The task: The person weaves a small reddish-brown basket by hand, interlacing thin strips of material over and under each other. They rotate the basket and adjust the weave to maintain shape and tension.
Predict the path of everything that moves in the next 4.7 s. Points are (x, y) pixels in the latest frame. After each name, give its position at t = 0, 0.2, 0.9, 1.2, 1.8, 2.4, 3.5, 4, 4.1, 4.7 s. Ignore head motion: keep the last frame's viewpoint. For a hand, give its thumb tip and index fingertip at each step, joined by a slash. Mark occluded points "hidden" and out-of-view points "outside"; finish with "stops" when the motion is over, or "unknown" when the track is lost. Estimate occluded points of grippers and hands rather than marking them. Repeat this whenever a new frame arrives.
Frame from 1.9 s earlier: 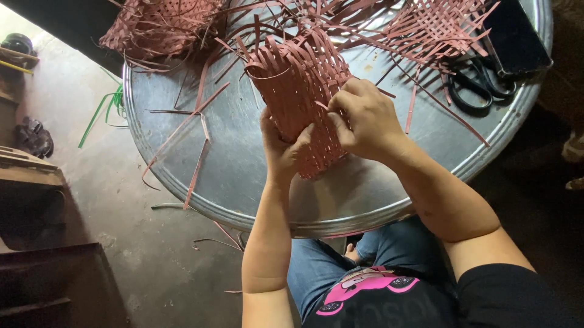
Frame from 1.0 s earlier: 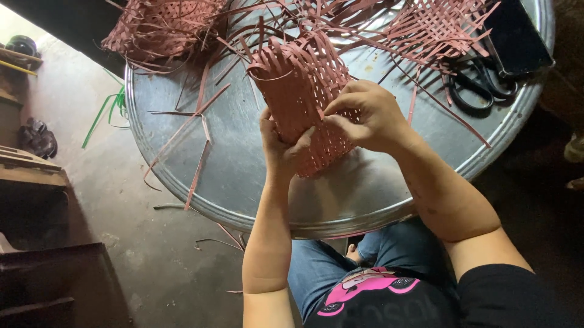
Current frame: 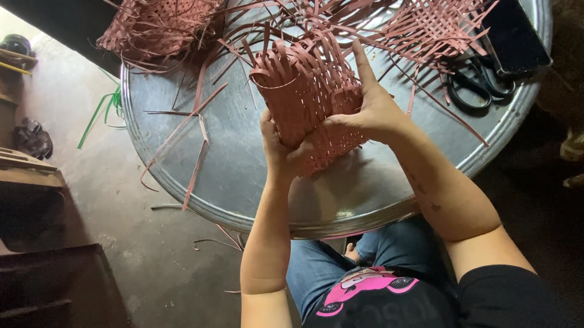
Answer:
small reddish-brown woven basket: (308, 103) (308, 104) (283, 98) (279, 97) (284, 97) (268, 95) (262, 98) (267, 99) (271, 99) (266, 101)
left hand: (307, 141)/(278, 106) (306, 141)/(279, 108) (299, 128)/(264, 115) (304, 125)/(248, 114) (303, 124)/(268, 114) (265, 119)/(250, 112) (249, 120)/(241, 111) (256, 125)/(245, 112) (259, 125)/(246, 114) (285, 122)/(262, 111)
right hand: (324, 118)/(355, 37) (331, 117)/(356, 37) (326, 111)/(326, 96) (310, 126)/(311, 107) (307, 138)/(308, 138) (316, 133)/(310, 131) (318, 121)/(316, 118) (317, 124)/(310, 115) (313, 127)/(306, 117) (309, 140)/(310, 142)

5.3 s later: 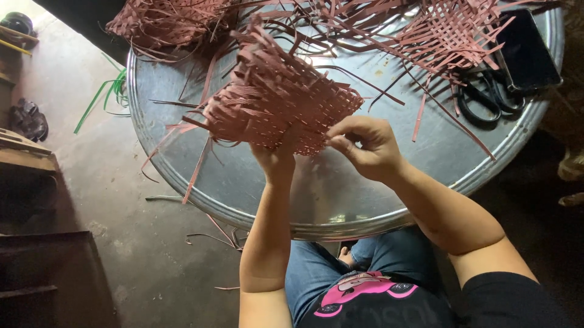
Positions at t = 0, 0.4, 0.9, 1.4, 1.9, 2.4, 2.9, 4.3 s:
small reddish-brown woven basket: (279, 98) (281, 101) (284, 103) (292, 108) (293, 110) (298, 110) (294, 109) (283, 100)
left hand: (298, 118)/(275, 111) (298, 118)/(276, 111) (299, 119)/(277, 112) (306, 121)/(285, 113) (306, 121)/(286, 114) (311, 118)/(292, 109) (305, 122)/(287, 113) (296, 119)/(270, 111)
right hand: (330, 136)/(324, 135) (329, 126)/(329, 123) (333, 123)/(330, 123) (338, 126)/(336, 129) (340, 124)/(336, 127) (344, 126)/(339, 130) (339, 118)/(336, 122) (332, 125)/(334, 126)

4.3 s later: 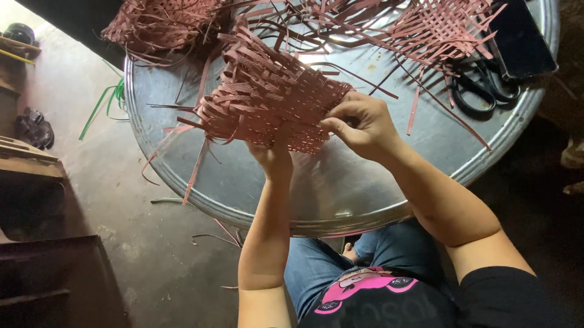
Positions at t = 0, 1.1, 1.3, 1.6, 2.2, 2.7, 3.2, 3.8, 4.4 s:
small reddish-brown woven basket: (272, 98) (298, 104) (309, 95) (320, 101) (309, 124) (306, 134) (306, 135) (308, 137) (312, 137)
left hand: (286, 116)/(260, 110) (310, 119)/(302, 108) (317, 123)/(312, 117) (328, 158)/(322, 138) (308, 144)/(290, 100) (299, 139)/(300, 140) (293, 136)/(296, 139) (299, 144)/(320, 126) (307, 146)/(321, 126)
right hand: (322, 121)/(324, 122) (339, 106)/(340, 111) (352, 108)/(347, 104) (359, 94)/(359, 94) (335, 124)/(336, 123) (337, 131)/(335, 132) (334, 127)/(341, 133) (344, 129)/(336, 133) (345, 130)/(341, 133)

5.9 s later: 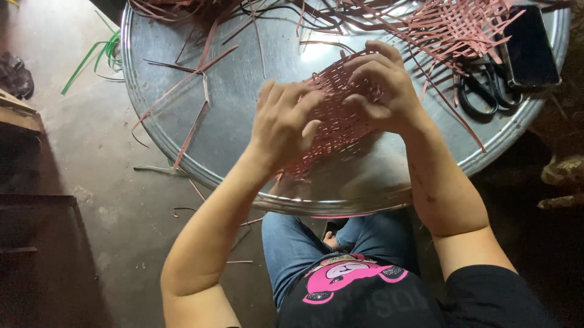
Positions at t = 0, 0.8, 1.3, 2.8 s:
small reddish-brown woven basket: (328, 111) (329, 105) (329, 105) (341, 87)
left hand: (313, 123)/(318, 100) (323, 123)/(313, 121) (319, 124)/(311, 126) (307, 132)/(310, 96)
right hand: (344, 100)/(352, 82) (345, 94)/(354, 87) (346, 94)/(356, 88) (415, 53)/(406, 52)

